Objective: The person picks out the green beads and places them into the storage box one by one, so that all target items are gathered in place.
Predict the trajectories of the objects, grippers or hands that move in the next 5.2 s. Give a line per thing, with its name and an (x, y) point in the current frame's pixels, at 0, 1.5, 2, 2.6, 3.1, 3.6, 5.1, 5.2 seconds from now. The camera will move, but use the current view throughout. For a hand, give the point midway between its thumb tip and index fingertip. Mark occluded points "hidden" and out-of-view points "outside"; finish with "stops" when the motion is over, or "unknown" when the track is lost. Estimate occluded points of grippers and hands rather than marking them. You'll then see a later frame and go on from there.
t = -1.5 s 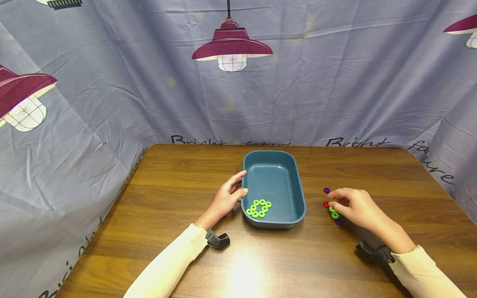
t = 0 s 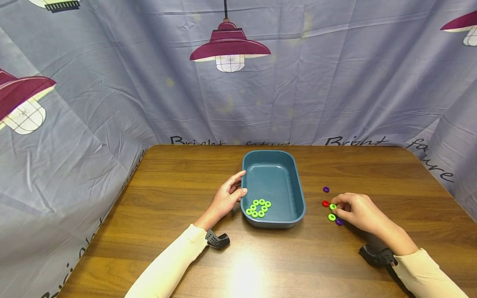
green ring bead: (333, 207) (285, 182) (271, 192) (267, 196) (268, 197) stops
right hand: (338, 209) (289, 183) (276, 194) (272, 198) (275, 198) (276, 199) (291, 180) (299, 180)

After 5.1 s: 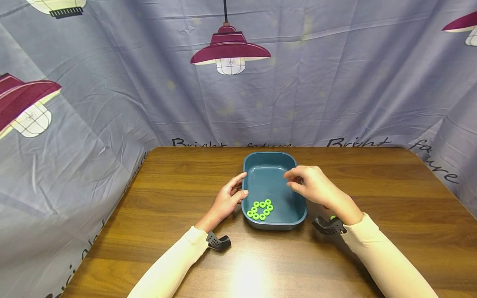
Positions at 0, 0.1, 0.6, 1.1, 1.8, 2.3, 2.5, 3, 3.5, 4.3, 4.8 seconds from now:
green ring bead: (333, 219) (333, 219) (333, 219) (333, 219) (333, 219) (333, 219) (332, 218) (329, 201) (304, 182) (276, 187) (273, 193)
right hand: (292, 182) (300, 181) (326, 193) (337, 214) (338, 224) (338, 224) (337, 223) (333, 205) (309, 185) (280, 190) (278, 196)

